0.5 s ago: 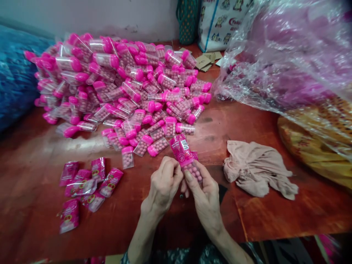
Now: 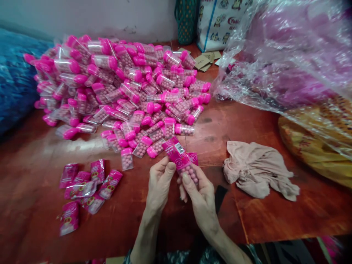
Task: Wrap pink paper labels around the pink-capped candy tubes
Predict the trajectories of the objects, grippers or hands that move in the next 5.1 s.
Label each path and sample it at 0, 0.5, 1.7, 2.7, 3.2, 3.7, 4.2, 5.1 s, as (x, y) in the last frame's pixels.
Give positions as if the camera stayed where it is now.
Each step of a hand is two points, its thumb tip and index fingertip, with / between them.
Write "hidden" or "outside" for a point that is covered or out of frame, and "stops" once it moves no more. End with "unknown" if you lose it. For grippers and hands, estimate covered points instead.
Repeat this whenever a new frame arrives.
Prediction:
pink-capped candy tube: (188, 172) (188, 175) (183, 172) (181, 172) (181, 170) (181, 163) (180, 165) (175, 170)
left hand: (176, 162)/(182, 161) (182, 165)/(188, 164) (174, 160)/(185, 155) (179, 163)/(189, 162) (176, 162)/(188, 159) (170, 162)/(187, 159) (179, 164)/(179, 163) (179, 162)/(184, 162)
right hand: (185, 174)/(182, 166) (183, 177)/(179, 176) (182, 177)/(180, 186) (176, 182)/(176, 182) (180, 178)/(178, 185) (189, 175)/(184, 186) (183, 176)/(181, 184) (181, 176)/(178, 187)

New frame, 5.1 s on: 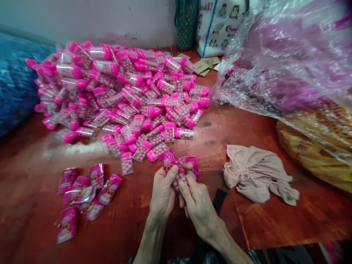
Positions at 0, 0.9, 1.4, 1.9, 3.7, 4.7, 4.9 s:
pink-capped candy tube: (176, 175) (178, 166) (183, 164) (186, 169) hidden (84, 184) (84, 184)
pink printed label sleeve: (172, 164) (175, 162) (182, 162) (185, 167) hidden (84, 184) (84, 184)
left hand: (179, 167)/(185, 166) (178, 166)/(188, 164) (185, 170)/(195, 164) (186, 180)/(196, 172) unknown
right hand: (181, 181)/(179, 193) (182, 176)/(181, 189) (187, 175)/(184, 185) (189, 184)/(185, 197) (244, 195)/(243, 181) (209, 180)/(210, 176) (196, 172)/(198, 177)

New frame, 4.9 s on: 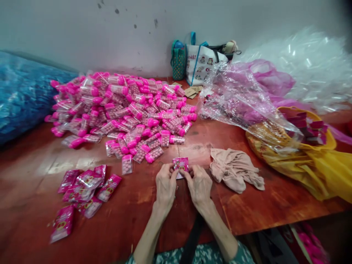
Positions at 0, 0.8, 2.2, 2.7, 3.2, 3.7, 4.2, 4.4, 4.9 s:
pink printed label sleeve: (180, 166) (187, 168) (176, 171) (178, 169) (174, 168) (171, 170) (169, 172) (169, 175) (167, 174)
left hand: (176, 169)/(176, 168) (179, 168)/(177, 163) (179, 168)/(179, 170) (177, 166)/(177, 165) (175, 166)/(173, 166) (175, 169)/(167, 165) (171, 170)/(164, 169) (171, 173)/(161, 177) (169, 175)/(172, 176)
right hand: (186, 168)/(187, 174) (192, 168)/(194, 179) (180, 175)/(181, 186) (179, 175)/(177, 180) (178, 172)/(172, 171) (178, 174)/(177, 186) (176, 174)/(174, 183) (175, 175)/(174, 186) (173, 177)/(175, 190)

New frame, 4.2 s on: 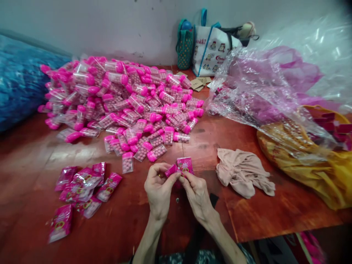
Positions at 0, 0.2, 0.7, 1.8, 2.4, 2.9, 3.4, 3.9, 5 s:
pink-capped candy tube: (169, 136) (169, 136) (169, 136) (155, 158) (157, 158) (157, 158) (157, 158) (156, 160) (161, 169)
pink printed label sleeve: (174, 174) (174, 177) (172, 176) (140, 173) (150, 170) (155, 175) (148, 170) (140, 169) (143, 168)
left hand: (177, 173)/(168, 171) (176, 176)/(165, 180) (174, 178)/(177, 179) (134, 167)/(131, 158) (141, 164)/(147, 156) (151, 168)/(151, 163) (141, 165)/(141, 164) (130, 165)/(129, 165) (134, 165)/(132, 166)
right hand: (181, 177)/(179, 186) (181, 178)/(179, 189) (178, 181)/(180, 193) (161, 159)/(157, 162) (158, 174)/(151, 175) (159, 175)/(157, 169) (164, 164)/(160, 163) (161, 166)/(160, 160) (165, 175)/(161, 167)

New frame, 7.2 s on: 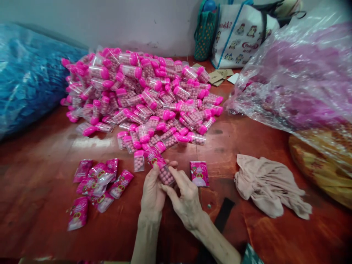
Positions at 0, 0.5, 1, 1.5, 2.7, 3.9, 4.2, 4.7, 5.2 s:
pink-capped candy tube: (102, 173) (102, 173) (102, 173) (102, 173) hidden (67, 204) (69, 202) stops
pink printed label sleeve: (102, 173) (102, 173) (102, 173) (102, 173) hidden (67, 204) (69, 202) stops
pink-capped candy tube: (164, 172) (167, 168) (171, 166) (177, 167) (116, 156) (101, 168) (97, 171) stops
pink printed label sleeve: (156, 159) (159, 157) (168, 160) (176, 166) (116, 156) (101, 168) (97, 171) stops
candy tube in pink label: (78, 213) (78, 213) (78, 213) (78, 213) (78, 213) (49, 258) (51, 250) stops
candy tube in pink label: (92, 188) (92, 188) (92, 188) (92, 188) hidden (67, 234) (67, 230) stops
left hand: (160, 165)/(168, 163) (158, 164)/(171, 160) (169, 167)/(173, 172) (176, 173)/(179, 182) (123, 161)/(124, 153) (107, 172)/(103, 162) (198, 185)/(204, 172) (227, 188)/(230, 187) (193, 171)/(196, 167)
right hand: (167, 184)/(167, 167) (171, 181)/(173, 166) (170, 182)/(179, 167) (174, 182)/(178, 162) (244, 189)/(245, 179) (245, 187)/(245, 177) (244, 186)/(246, 187) (256, 184)/(247, 181) (202, 174)/(205, 176)

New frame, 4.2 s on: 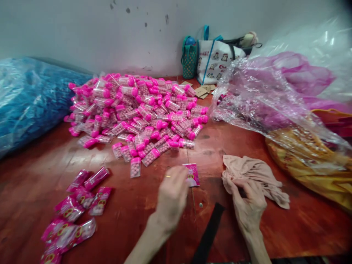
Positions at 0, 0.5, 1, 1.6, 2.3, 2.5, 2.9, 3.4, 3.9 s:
left hand: (187, 182)/(191, 169) (215, 185)/(218, 184) (185, 173)/(187, 169) (185, 172)/(184, 167) (185, 172)/(184, 167) (184, 172)/(185, 167) (185, 171)/(186, 167) (190, 174)/(186, 165) (185, 177)/(185, 179)
right hand: (230, 182)/(232, 183) (237, 178)/(232, 177) (193, 174)/(196, 176) (198, 171)/(197, 177) (200, 172)/(199, 176) (202, 173)/(198, 173) (202, 172)/(199, 168) (199, 176)/(195, 176) (190, 186)/(193, 176)

